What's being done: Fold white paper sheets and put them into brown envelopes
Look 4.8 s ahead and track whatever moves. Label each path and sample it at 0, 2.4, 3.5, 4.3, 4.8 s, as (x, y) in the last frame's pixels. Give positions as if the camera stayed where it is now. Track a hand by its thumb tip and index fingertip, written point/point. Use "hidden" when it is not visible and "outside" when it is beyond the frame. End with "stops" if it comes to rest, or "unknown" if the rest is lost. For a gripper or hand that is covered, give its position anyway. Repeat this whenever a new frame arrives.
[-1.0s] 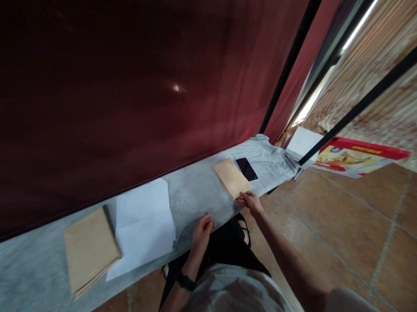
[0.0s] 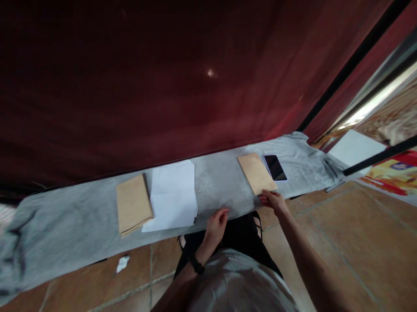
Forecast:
white paper sheet: (172, 195) (224, 209) (220, 201) (222, 192) (220, 195)
right hand: (260, 190)/(262, 194) (239, 199)/(240, 198) (244, 210)/(234, 200) (247, 213)/(236, 200) (243, 213)/(235, 201)

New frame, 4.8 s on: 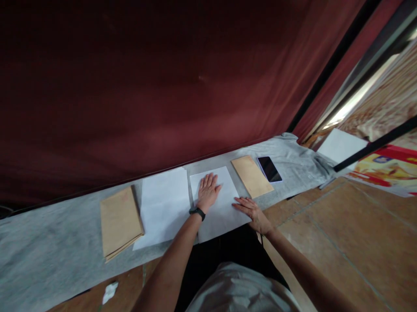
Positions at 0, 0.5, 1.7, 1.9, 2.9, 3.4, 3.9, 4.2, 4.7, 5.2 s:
white paper sheet: (217, 202) (217, 198) (217, 201) (217, 201) (216, 198) (216, 197) (218, 204) (217, 197) (214, 193) (214, 191)
left hand: (220, 186)/(217, 176) (227, 219)/(228, 205) (198, 203)/(196, 191) (211, 236)/(213, 216) (234, 224)/(233, 207) (209, 234)/(213, 217) (199, 235)/(209, 229) (200, 219)/(201, 217) (197, 199)/(196, 206) (195, 191)/(193, 195)
right hand: (242, 220)/(233, 207) (244, 219)/(233, 207) (242, 217)/(233, 206) (244, 217)/(233, 206) (245, 221)/(232, 211) (245, 219)/(233, 211) (248, 219)/(239, 216) (243, 207)/(242, 209) (235, 192)/(236, 194) (232, 184)/(234, 184)

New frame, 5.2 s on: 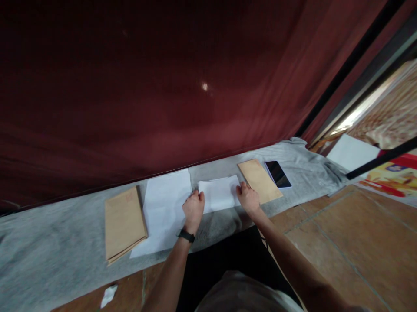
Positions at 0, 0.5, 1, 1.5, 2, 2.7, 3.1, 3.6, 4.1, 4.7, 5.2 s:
left hand: (201, 194)/(198, 198) (202, 194)/(199, 195) (216, 194)/(213, 185) (218, 197)/(210, 187) (215, 198)/(211, 187) (215, 198)/(210, 187) (223, 195)/(216, 185) (211, 192)/(204, 184) (221, 211)/(214, 199) stops
right hand: (238, 188)/(241, 188) (228, 191)/(229, 181) (222, 197)/(221, 186) (228, 190)/(229, 181) (219, 190)/(218, 181) (226, 199)/(226, 188) (227, 200)/(227, 188) (226, 199)/(227, 188) (227, 199)/(227, 188) (237, 192)/(239, 187) (237, 188)/(237, 191)

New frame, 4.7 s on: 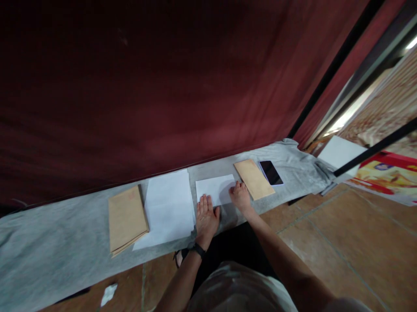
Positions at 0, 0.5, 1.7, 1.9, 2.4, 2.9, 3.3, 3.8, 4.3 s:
white paper sheet: (217, 191) (218, 186) (222, 198) (222, 200) (222, 197) (222, 197) (221, 198) (221, 195) (220, 198)
left hand: (217, 208)/(209, 197) (217, 209)/(210, 197) (223, 192)/(224, 183) (215, 187)/(215, 178) (228, 218)/(225, 204) (221, 223)/(220, 207) (218, 225)/(213, 210) (225, 212)/(223, 198) (215, 207)/(210, 196)
right hand: (234, 189)/(236, 185) (233, 185)/(233, 188) (236, 217)/(227, 210) (236, 217)/(227, 210) (237, 218)/(228, 210) (219, 218)/(217, 204) (234, 213)/(234, 199) (221, 203)/(219, 194) (228, 199)/(231, 188)

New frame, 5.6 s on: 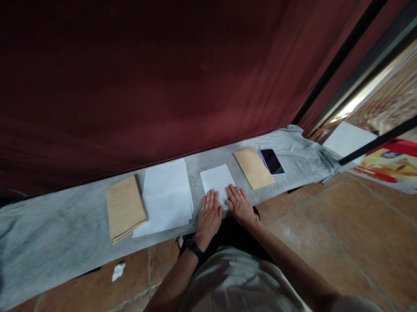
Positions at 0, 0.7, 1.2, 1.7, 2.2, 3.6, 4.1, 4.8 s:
white paper sheet: (219, 186) (220, 188) (220, 191) (216, 164) (218, 191) (221, 194) (219, 188) (218, 184)
left hand: (221, 207)/(218, 193) (208, 195)/(205, 188) (208, 183)/(205, 185) (198, 172)/(200, 170) (204, 215)/(217, 205) (209, 217)/(216, 208) (207, 201)/(208, 203) (205, 187)/(204, 190)
right hand: (228, 202)/(226, 189) (235, 190)/(234, 180) (231, 180)/(229, 179) (236, 163)/(235, 162) (239, 207)/(230, 202) (240, 212)/(232, 208) (236, 195)/(237, 199) (231, 183)/(234, 184)

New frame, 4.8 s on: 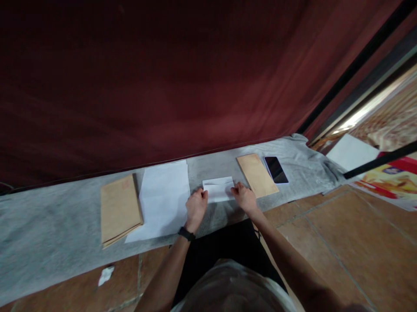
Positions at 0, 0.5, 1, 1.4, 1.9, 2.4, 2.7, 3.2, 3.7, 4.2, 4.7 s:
left hand: (205, 192)/(204, 195) (204, 187)/(202, 190) (205, 187)/(202, 188) (206, 187)/(202, 187) (219, 196)/(217, 188) (223, 209)/(222, 193) (221, 208)/(219, 193) (224, 203)/(222, 189) (216, 193)/(212, 182) (215, 195)/(210, 183) unknown
right hand: (233, 189)/(236, 190) (233, 183)/(235, 184) (226, 194)/(225, 184) (226, 194)/(225, 184) (225, 194)/(225, 184) (219, 199)/(218, 187) (221, 202)/(221, 189) (228, 202)/(228, 188) (228, 200)/(227, 188) (220, 193)/(220, 182) (225, 186)/(226, 176)

